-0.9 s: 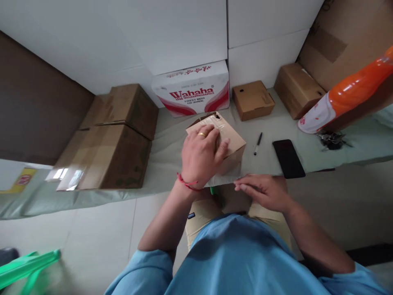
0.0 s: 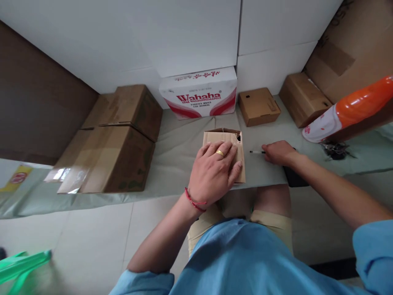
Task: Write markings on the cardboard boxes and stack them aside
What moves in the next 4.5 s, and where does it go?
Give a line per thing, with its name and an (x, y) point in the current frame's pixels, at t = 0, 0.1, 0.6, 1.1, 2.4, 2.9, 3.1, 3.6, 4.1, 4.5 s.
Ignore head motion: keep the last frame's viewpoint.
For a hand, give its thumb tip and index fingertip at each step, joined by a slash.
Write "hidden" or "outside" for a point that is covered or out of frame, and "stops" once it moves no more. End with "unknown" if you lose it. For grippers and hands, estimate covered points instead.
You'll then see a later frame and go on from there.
pen with black grip: (258, 152) (264, 144) (274, 118) (258, 115) (256, 118) (258, 145) (255, 156) stops
black smartphone: (295, 175) (295, 175) (295, 175) (295, 175) (295, 175) (295, 175) (295, 175) (291, 163) (287, 163) (270, 144)
left hand: (241, 163)/(241, 148) (241, 163)/(240, 148) (240, 165)/(244, 152) (240, 164)/(245, 152) (240, 164)/(243, 152) (241, 167)/(241, 151) (242, 185)/(242, 154) (238, 185)/(242, 157) (243, 185)/(242, 156) (245, 178)/(245, 161)
right hand: (267, 152)/(266, 152) (269, 148)/(270, 147) (250, 126)/(251, 127) (240, 120)/(241, 128) (242, 124)/(243, 131) (255, 152)/(260, 158) (256, 158)/(261, 158) (283, 172)/(302, 170) (281, 169)/(292, 167) (249, 177)/(275, 151)

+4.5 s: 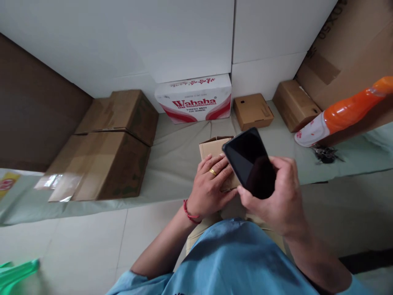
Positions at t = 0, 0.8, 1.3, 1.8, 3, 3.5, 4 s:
cardboard box with torn corner: (216, 160) (208, 157) (199, 175) (196, 183) hidden hidden (62, 98)
black smartphone: (251, 164) (241, 184) (290, 167) (286, 167) (288, 171) stops
left hand: (238, 185)/(238, 168) (233, 182)/(235, 170) (182, 192)/(178, 187) (174, 187)/(168, 187) unknown
right hand: (241, 184)/(265, 159) (223, 184)/(249, 161) (279, 173)/(300, 166) (279, 171)/(293, 168) (249, 175)/(247, 174) stops

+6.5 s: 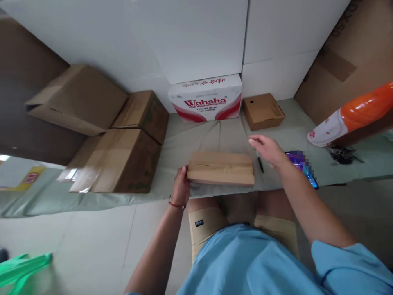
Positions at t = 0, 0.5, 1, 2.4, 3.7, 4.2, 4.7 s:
long narrow cardboard box: hidden (221, 168) (225, 165) (236, 162) (229, 165) (230, 164) (224, 159)
right hand: (247, 142)/(247, 142) (260, 176)/(252, 168) (259, 178)/(256, 162) (267, 171)/(269, 162) (261, 176)/(260, 165) (264, 175)/(264, 163) (263, 189)/(269, 166)

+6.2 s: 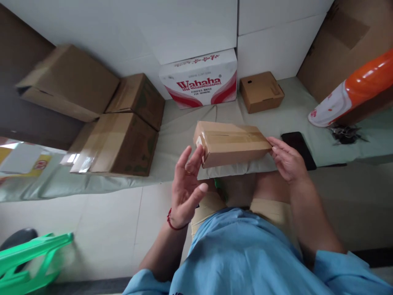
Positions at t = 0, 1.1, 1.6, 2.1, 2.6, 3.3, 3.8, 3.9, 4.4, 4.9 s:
long narrow cardboard box: (232, 144) (201, 137) (234, 155) (225, 161) (219, 166) (222, 161) (218, 149) stops
pen with black grip: hidden hidden hidden (258, 138) (258, 138) (258, 138) (258, 138) (258, 138) (257, 138) (279, 126)
left hand: (207, 183)/(191, 148) (184, 160)/(186, 162) (195, 162)/(191, 158) (201, 181)/(191, 170) (189, 173)/(179, 173) (211, 176)/(208, 159) (218, 161)/(216, 147) (222, 160)/(224, 146) (233, 158)/(238, 138) (240, 157)/(237, 139)

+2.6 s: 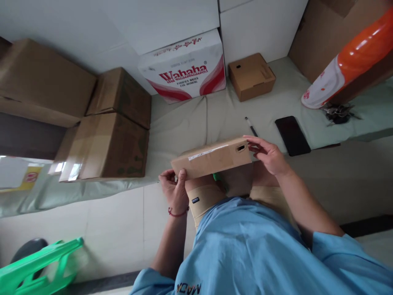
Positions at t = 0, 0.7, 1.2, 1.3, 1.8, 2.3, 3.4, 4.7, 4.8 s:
long narrow cardboard box: (212, 160) (215, 154) (210, 143) stops
pen with black grip: (252, 127) (252, 127) (252, 127) (252, 127) (248, 126) (267, 111) (232, 112) (233, 116) (233, 116)
black smartphone: (292, 136) (292, 136) (288, 134) (289, 134) (278, 134) stops
left hand: (183, 170)/(173, 171) (206, 170)/(201, 153) (211, 155)/(208, 140) (215, 153)/(215, 139) (227, 150)/(229, 129) (233, 148)/(229, 129) stops
right hand: (254, 157)/(245, 140) (255, 133)/(258, 128) (284, 143)/(303, 138) (284, 146)/(303, 142) (255, 137)/(260, 132) (265, 110)/(271, 122) (240, 116)/(239, 121) (242, 119)/(241, 124) (243, 118)/(241, 123)

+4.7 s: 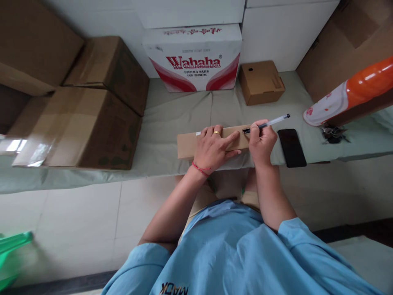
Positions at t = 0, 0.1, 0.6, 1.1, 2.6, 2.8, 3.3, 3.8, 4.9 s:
pen with black grip: (267, 124) (268, 124) (272, 125) (273, 124) (274, 122) (275, 121) (277, 122) (281, 122) (254, 136)
left hand: (241, 152)/(237, 133) (241, 152)/(237, 133) (241, 152)/(237, 133) (242, 152)/(237, 132) (241, 152)/(237, 133) (241, 152)/(237, 132) (241, 152)/(237, 133) (240, 152)/(237, 132) (227, 154)/(224, 121)
right hand: (255, 125)/(251, 129) (255, 124)/(252, 129) (259, 126)/(256, 130) (260, 125)/(256, 129) (263, 121)/(260, 125) (263, 121)/(260, 126) (264, 121)/(260, 126) (270, 122)/(272, 132) (281, 151)/(299, 148)

